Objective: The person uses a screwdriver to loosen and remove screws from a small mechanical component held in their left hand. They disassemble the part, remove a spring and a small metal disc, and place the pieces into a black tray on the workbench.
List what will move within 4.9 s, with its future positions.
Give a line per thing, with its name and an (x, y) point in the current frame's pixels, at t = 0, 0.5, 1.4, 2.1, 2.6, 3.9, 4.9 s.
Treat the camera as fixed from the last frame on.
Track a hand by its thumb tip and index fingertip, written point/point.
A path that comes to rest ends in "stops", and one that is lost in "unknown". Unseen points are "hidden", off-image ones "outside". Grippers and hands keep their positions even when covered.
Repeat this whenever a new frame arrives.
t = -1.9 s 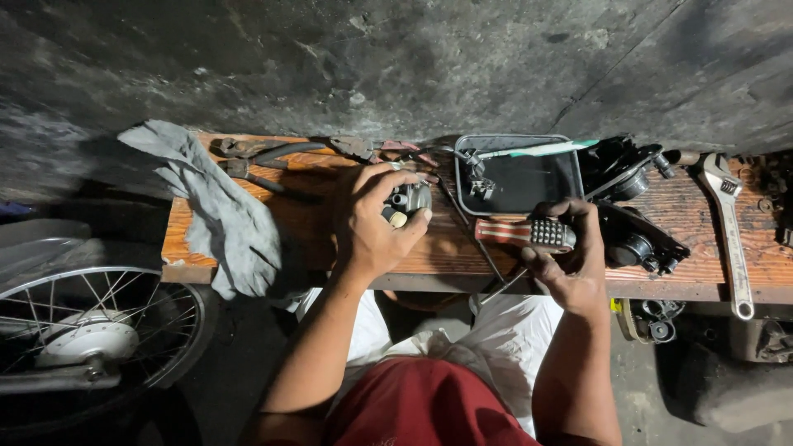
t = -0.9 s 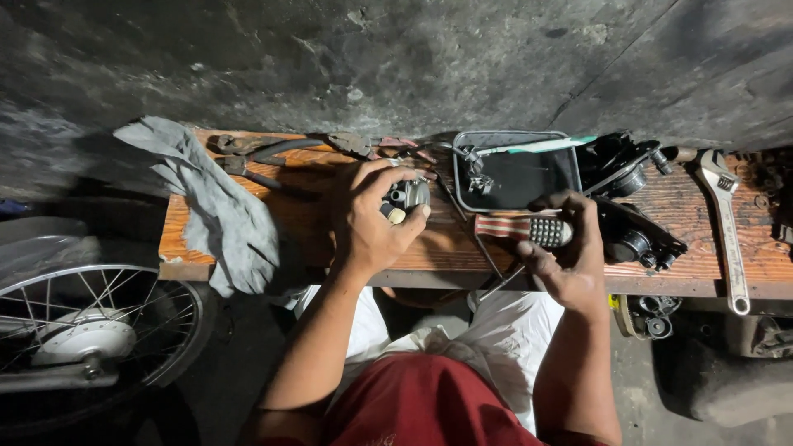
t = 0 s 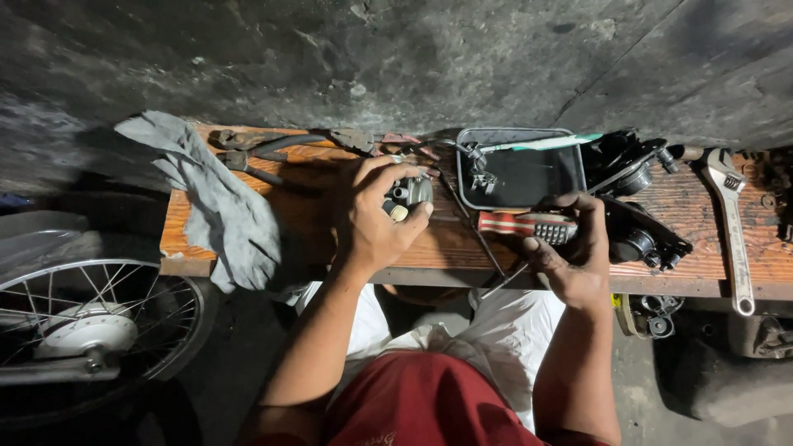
right hand: (528, 237)/(562, 199) (527, 233)/(560, 201) (541, 221)/(551, 204) (527, 235)/(557, 202) (542, 216)/(561, 193) (519, 243)/(550, 205) (539, 222)/(545, 206)

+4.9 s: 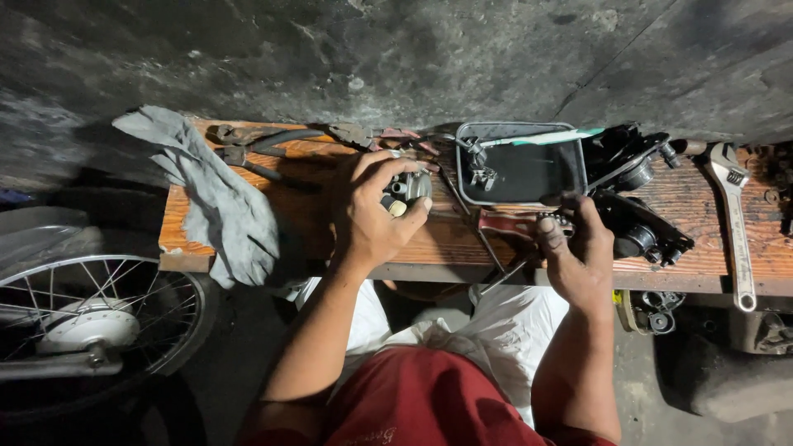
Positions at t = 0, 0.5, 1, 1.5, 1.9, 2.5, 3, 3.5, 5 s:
screwdriver with stars-and-stripes handle: (514, 223) (514, 224) (524, 223) (533, 196) (520, 187) (517, 177) stops
right hand: (541, 219)/(547, 203) (535, 224)/(548, 200) (531, 238)/(566, 210) (561, 207)/(583, 192) (545, 196)/(564, 176) (542, 166)/(556, 154) (531, 179)/(561, 150) (550, 169)/(565, 145) (552, 173)/(564, 154)

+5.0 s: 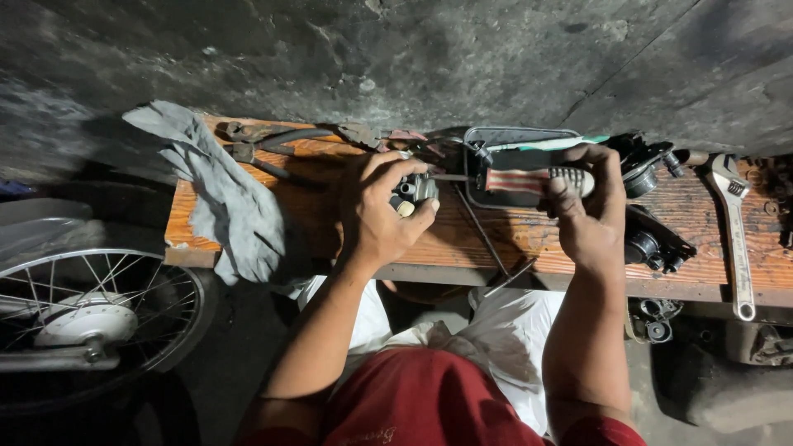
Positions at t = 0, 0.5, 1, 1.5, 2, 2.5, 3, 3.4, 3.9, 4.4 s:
screwdriver with stars-and-stripes handle: (524, 181) (522, 182) (523, 186) (524, 185) (523, 188) (528, 193) (515, 205) (469, 214) (451, 197) (451, 229)
right hand: (558, 176)/(570, 157) (555, 176)/(568, 157) (555, 181)/(557, 165) (556, 185)/(563, 156) (541, 199)/(575, 161) (537, 209)/(572, 186) (528, 220)/(553, 213) (463, 249)/(470, 238) (444, 251)/(439, 210) (446, 214)/(458, 193)

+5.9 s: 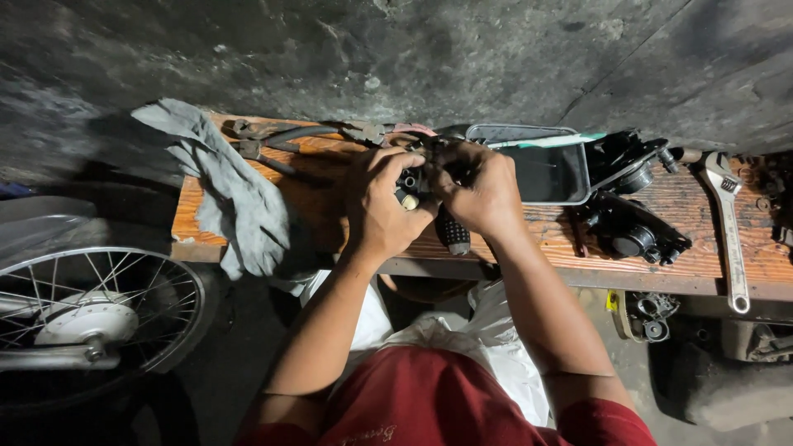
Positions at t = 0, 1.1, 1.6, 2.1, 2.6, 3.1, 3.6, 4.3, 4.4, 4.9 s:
right hand: (443, 175)/(438, 167) (440, 178)/(439, 172) (439, 180)/(437, 172) (441, 179)/(435, 168) (441, 176)/(435, 166) (442, 183)/(434, 167) (502, 210)/(507, 204) (484, 228)/(492, 221) (464, 238)/(470, 219) (438, 224)/(443, 213)

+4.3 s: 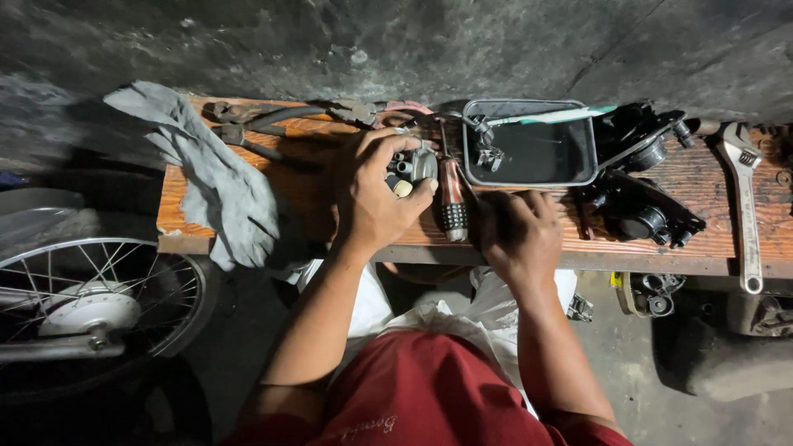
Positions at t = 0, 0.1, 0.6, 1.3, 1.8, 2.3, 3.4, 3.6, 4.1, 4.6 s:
small metal carburetor body: (404, 167) (404, 167) (401, 173) (380, 157) (367, 149) stops
round gray metal cap: (428, 165) (426, 165) (425, 171) (405, 162) (392, 155) stops
left hand: (436, 185)/(417, 149) (434, 184)/(417, 147) (434, 189)/(417, 153) (408, 172)/(392, 135) (391, 162)/(377, 125) (391, 160)/(377, 125) (383, 163)/(374, 124) (380, 162)/(372, 126) (392, 153)/(376, 119) (390, 153)/(376, 118)
right hand: (483, 211)/(492, 203) (463, 222)/(469, 202) (436, 208)/(440, 196) (421, 196)/(439, 196) (403, 180)/(416, 183) (401, 177)/(418, 179) (409, 177)/(420, 176) stops

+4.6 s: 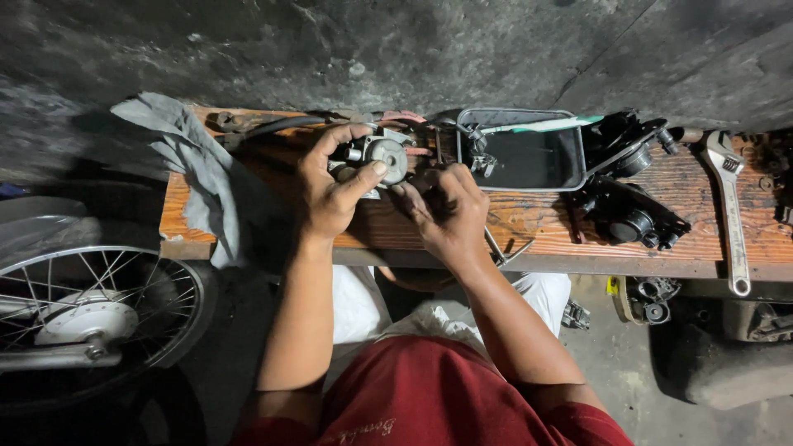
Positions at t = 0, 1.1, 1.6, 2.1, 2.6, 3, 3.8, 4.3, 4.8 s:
small metal carburetor body: (365, 155) (365, 155) (368, 157) (371, 162) (374, 169) (379, 171) (392, 180) stops
round gray metal cap: (389, 160) (388, 160) (392, 163) (396, 167) (401, 174) (405, 175) (414, 179) stops
left hand: (387, 161)/(374, 128) (392, 164)/(378, 129) (383, 173)/(374, 137) (397, 171)/(382, 137) (406, 180)/(390, 145) (410, 186)/(395, 149) (420, 196)/(407, 162) stops
right hand: (404, 189)/(421, 186) (409, 190)/(418, 185) (418, 192)/(424, 178) (409, 264)/(412, 251) (431, 247)/(429, 236) (430, 234)/(433, 230) (437, 230)/(440, 223) (448, 217)/(452, 204) (422, 222)/(421, 165)

